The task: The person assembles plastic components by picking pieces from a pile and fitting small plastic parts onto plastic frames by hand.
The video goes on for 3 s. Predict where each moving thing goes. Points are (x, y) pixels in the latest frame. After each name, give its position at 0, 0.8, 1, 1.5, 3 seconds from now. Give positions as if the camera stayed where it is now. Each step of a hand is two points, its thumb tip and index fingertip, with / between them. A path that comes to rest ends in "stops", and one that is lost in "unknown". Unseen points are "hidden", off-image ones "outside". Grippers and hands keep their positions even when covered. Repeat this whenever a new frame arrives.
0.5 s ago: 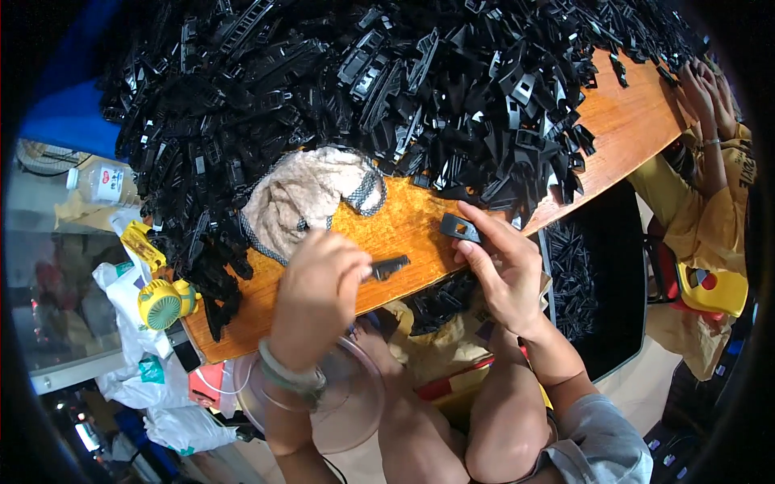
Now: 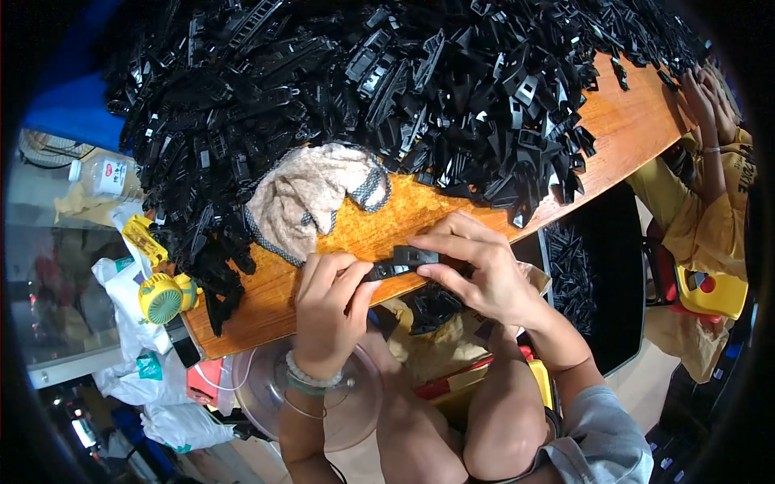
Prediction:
long black plastic frame: hidden hidden hidden (370, 145) (367, 273)
small black plastic cap: hidden hidden hidden (412, 199) (402, 265)
left hand: (368, 281)/(364, 265) (376, 216)/(366, 198) (405, 145)/(391, 133) (355, 185)/(343, 183) (346, 288)/(343, 271)
right hand: (427, 274)/(414, 241) (437, 215)/(438, 187) (421, 210)/(424, 193) (417, 225)/(420, 201) (412, 277)/(399, 249)

